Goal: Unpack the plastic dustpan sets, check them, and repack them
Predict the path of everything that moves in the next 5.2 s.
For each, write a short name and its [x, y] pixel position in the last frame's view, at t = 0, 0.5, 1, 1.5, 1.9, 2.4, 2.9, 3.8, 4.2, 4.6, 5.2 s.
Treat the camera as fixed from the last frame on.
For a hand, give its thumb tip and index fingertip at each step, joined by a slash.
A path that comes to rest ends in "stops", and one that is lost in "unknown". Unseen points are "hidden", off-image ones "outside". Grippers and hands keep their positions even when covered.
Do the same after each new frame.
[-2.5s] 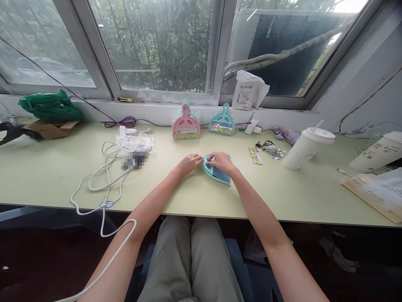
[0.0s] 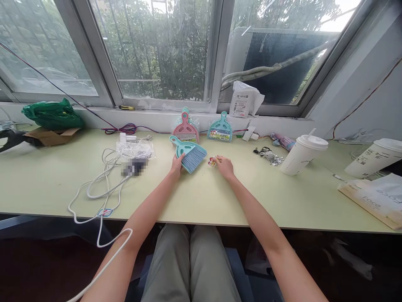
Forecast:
teal dustpan and brush set: [190, 155] [198, 156] [197, 155] [203, 156] [204, 156] [204, 156] [201, 162] [197, 160] [199, 157] [201, 153] [204, 148]
colorful paper label: [212, 161] [205, 160] [202, 159] [208, 157] [209, 157] [209, 158] [206, 161] [203, 160] [203, 158] [205, 156] [209, 152]
clear plastic bag: [136, 150] [136, 150] [136, 150] [136, 150] [144, 153] [163, 157] [168, 158] [167, 152] [181, 143] [186, 141] [192, 140]
left hand: [185, 153]/[183, 153] [198, 160]/[194, 155] [197, 162]/[191, 153] [180, 151]/[181, 149] [160, 161]/[163, 154] [166, 160]/[161, 159] [174, 165]/[174, 164] [176, 158]/[179, 148] [188, 154]/[186, 146] [195, 156]/[194, 150] [199, 154]/[199, 149]
right hand: [214, 159]/[213, 158] [196, 164]/[199, 154] [204, 159]/[213, 150] [207, 161]/[211, 157] [209, 161]/[213, 157] [210, 160]/[212, 157] [208, 164]/[209, 160] [204, 163]/[206, 159] [203, 161]/[205, 159] [204, 159]/[205, 157] [207, 155]/[209, 153]

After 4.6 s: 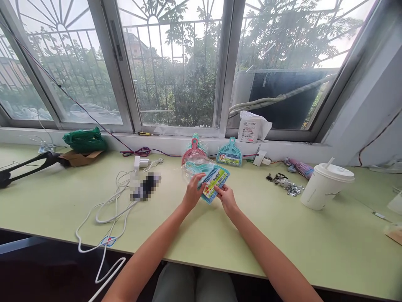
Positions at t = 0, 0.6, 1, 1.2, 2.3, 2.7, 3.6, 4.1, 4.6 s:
teal dustpan and brush set: [210, 179] [213, 174] [217, 172] [211, 172] [200, 172] [208, 180] [224, 168] [232, 155] [229, 151]
colorful paper label: [214, 183] [219, 179] [221, 178] [216, 179] [202, 179] [209, 186] [223, 176] [232, 163] [228, 158]
clear plastic bag: [196, 168] [201, 166] [208, 168] [207, 167] [198, 171] [208, 178] [226, 167] [233, 152] [230, 148]
left hand: [204, 182]/[204, 175] [208, 181]/[208, 174] [213, 187]/[213, 179] [209, 182]/[207, 175] [194, 177]/[197, 177] [202, 185]/[204, 185] [213, 176]/[213, 175] [222, 162]/[221, 158] [221, 160]/[212, 153]
right hand: [214, 185]/[215, 183] [217, 181]/[219, 179] [219, 181]/[222, 178] [216, 182]/[219, 178] [219, 189]/[217, 178] [223, 182]/[221, 184] [234, 180]/[240, 177] [242, 162]/[243, 158] [238, 158]/[243, 149]

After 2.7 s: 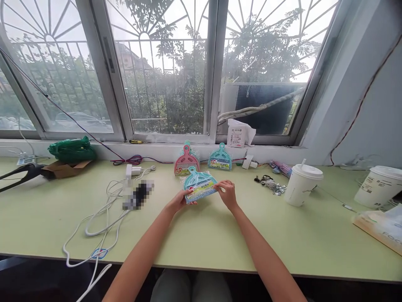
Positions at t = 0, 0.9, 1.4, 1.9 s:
teal dustpan and brush set: [200, 185] [215, 172] [222, 160] [220, 157]
colorful paper label: [202, 190] [214, 181] [223, 168] [219, 163]
clear plastic bag: [200, 183] [215, 172] [222, 159] [220, 156]
left hand: [194, 190]/[196, 190] [205, 181]/[205, 180] [213, 167]/[213, 164] [212, 165]/[204, 159]
right hand: [214, 186]/[213, 188] [224, 184]/[230, 181] [231, 166]/[233, 162] [228, 163]/[233, 154]

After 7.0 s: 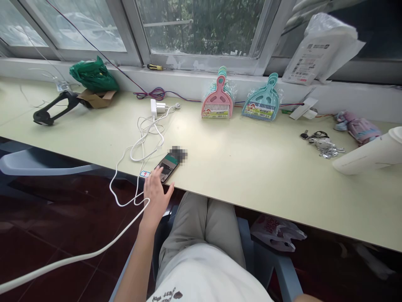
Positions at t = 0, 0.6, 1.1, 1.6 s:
black smartphone: [168, 164] [167, 144] [164, 139] [164, 139]
left hand: [173, 183]/[163, 168] [168, 155]/[159, 144] [202, 136]/[206, 134] [194, 130]/[198, 129]

